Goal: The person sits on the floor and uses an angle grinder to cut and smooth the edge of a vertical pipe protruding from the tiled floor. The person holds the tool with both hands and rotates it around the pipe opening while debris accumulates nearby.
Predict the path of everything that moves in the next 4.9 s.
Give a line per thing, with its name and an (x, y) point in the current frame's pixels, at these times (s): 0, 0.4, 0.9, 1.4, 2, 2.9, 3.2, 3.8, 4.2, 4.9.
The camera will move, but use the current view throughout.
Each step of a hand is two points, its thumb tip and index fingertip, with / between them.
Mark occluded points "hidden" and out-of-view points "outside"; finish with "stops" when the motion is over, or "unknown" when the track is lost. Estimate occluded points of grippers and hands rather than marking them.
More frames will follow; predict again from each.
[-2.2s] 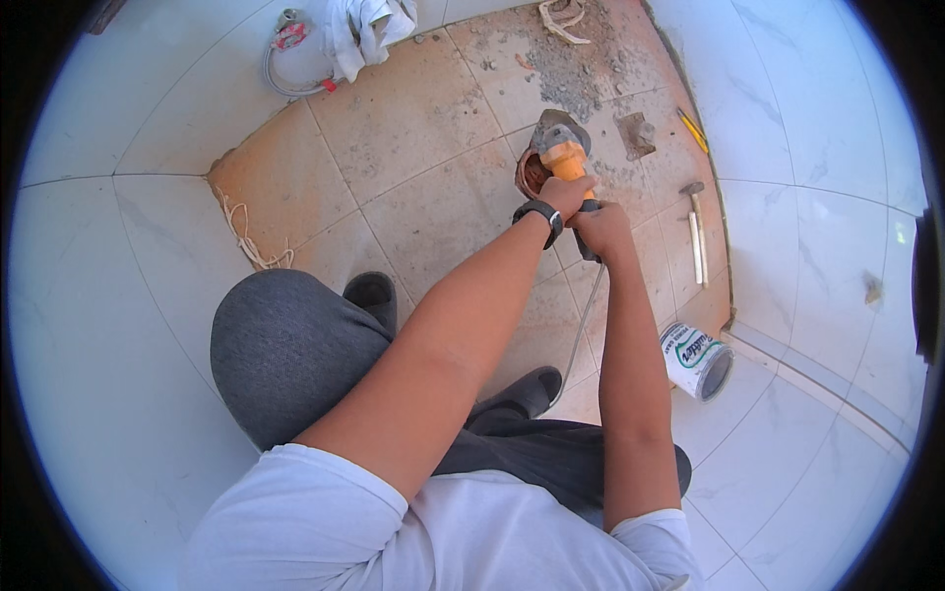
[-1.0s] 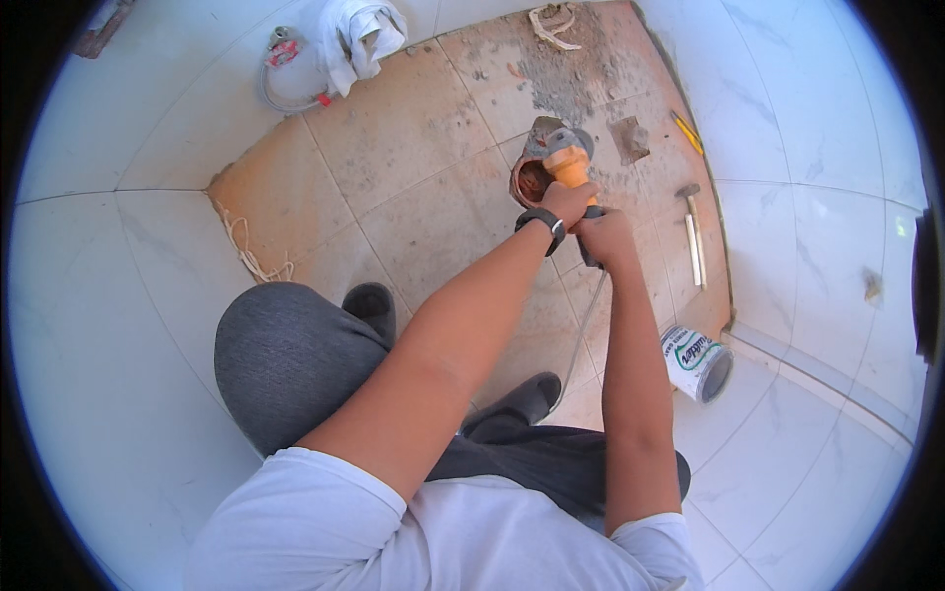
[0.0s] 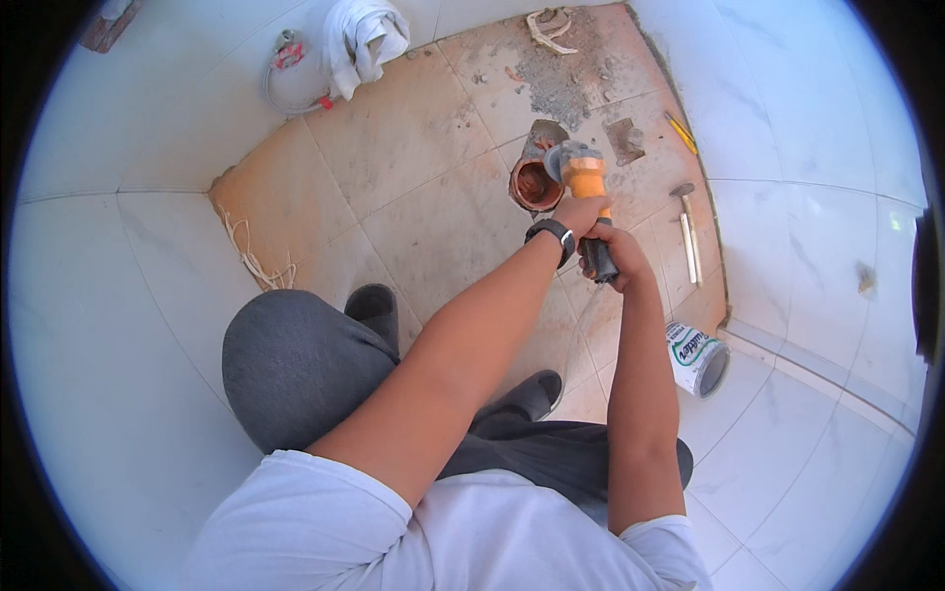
orange angle grinder: (588, 186) (578, 197) (569, 194) (565, 189) stops
left hand: (607, 199)/(597, 208) (598, 205)/(591, 212) (595, 206)/(584, 213) (589, 201)/(582, 209) (582, 198)/(582, 207) (584, 201)/(577, 207) (586, 199)/(579, 207) (590, 196)/(581, 209) (582, 202)/(575, 213) (582, 199)/(574, 210)

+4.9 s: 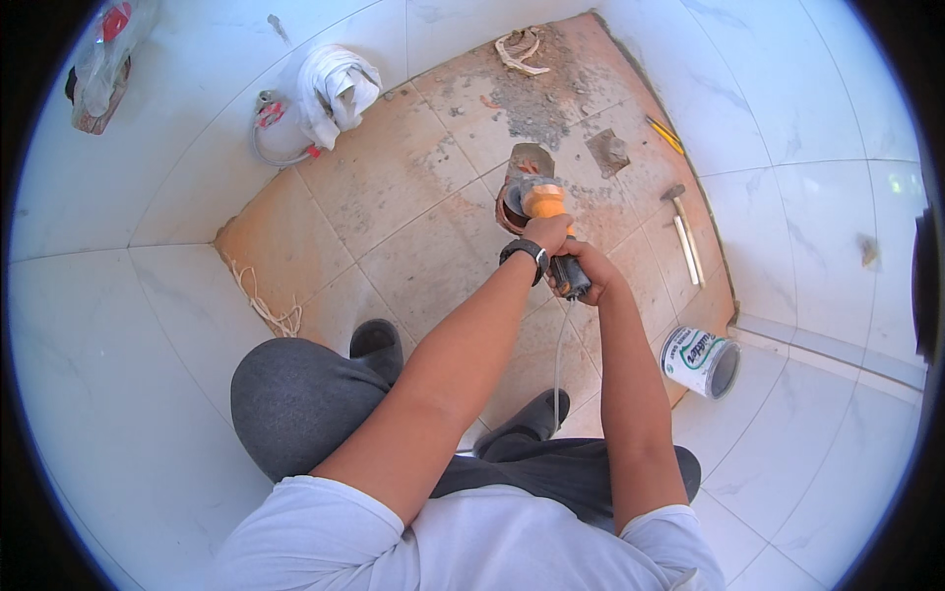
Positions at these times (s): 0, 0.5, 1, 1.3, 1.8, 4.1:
orange angle grinder: (548, 210) (550, 205) (601, 200) (599, 209) (571, 224) (565, 199)
left hand: (569, 216)/(564, 228) (574, 215)/(569, 225) (619, 210)/(611, 210) (619, 217)/(609, 217) (594, 230)/(582, 230) (591, 203)/(575, 212)
right hand: (554, 248)/(550, 255) (556, 244)/(551, 250) (595, 246)/(595, 248) (600, 257)/(602, 257) (586, 275)/(583, 265) (582, 244)/(593, 233)

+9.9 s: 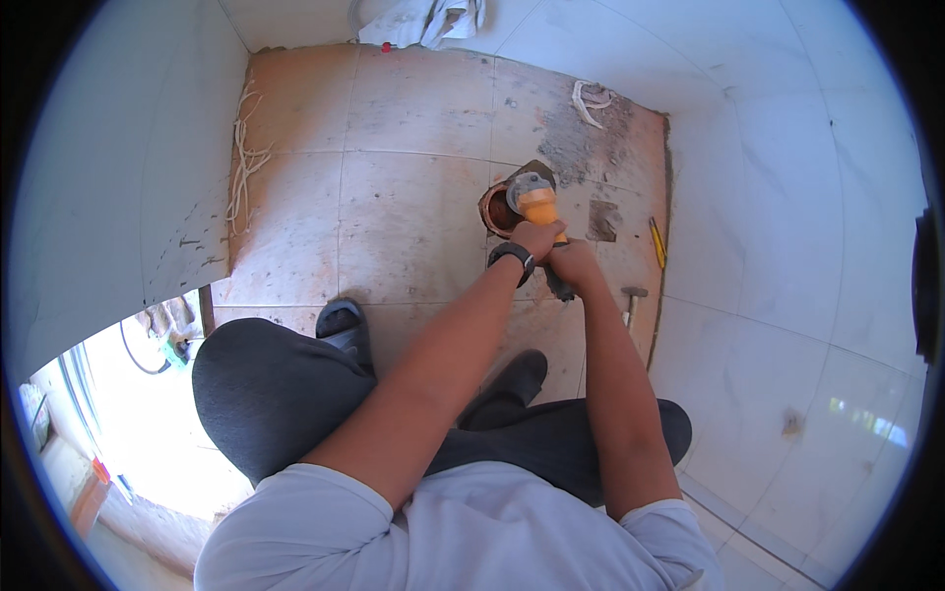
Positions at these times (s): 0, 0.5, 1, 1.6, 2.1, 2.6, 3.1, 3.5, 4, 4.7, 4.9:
orange angle grinder: (542, 214) (537, 215) (552, 218) (546, 219) (506, 205) (494, 201) stops
left hand: (564, 221)/(541, 235) (555, 220)/(535, 233) (570, 233)/(548, 235) (568, 236)/(541, 239) (512, 201)/(510, 209) (497, 197)/(489, 201) stops
right hand: (541, 252)/(555, 255) (536, 250)/(548, 253) (542, 257)/(551, 255) (533, 262)/(555, 255) (483, 243)/(487, 248) (468, 241)/(475, 242) (471, 241)/(475, 243) stops

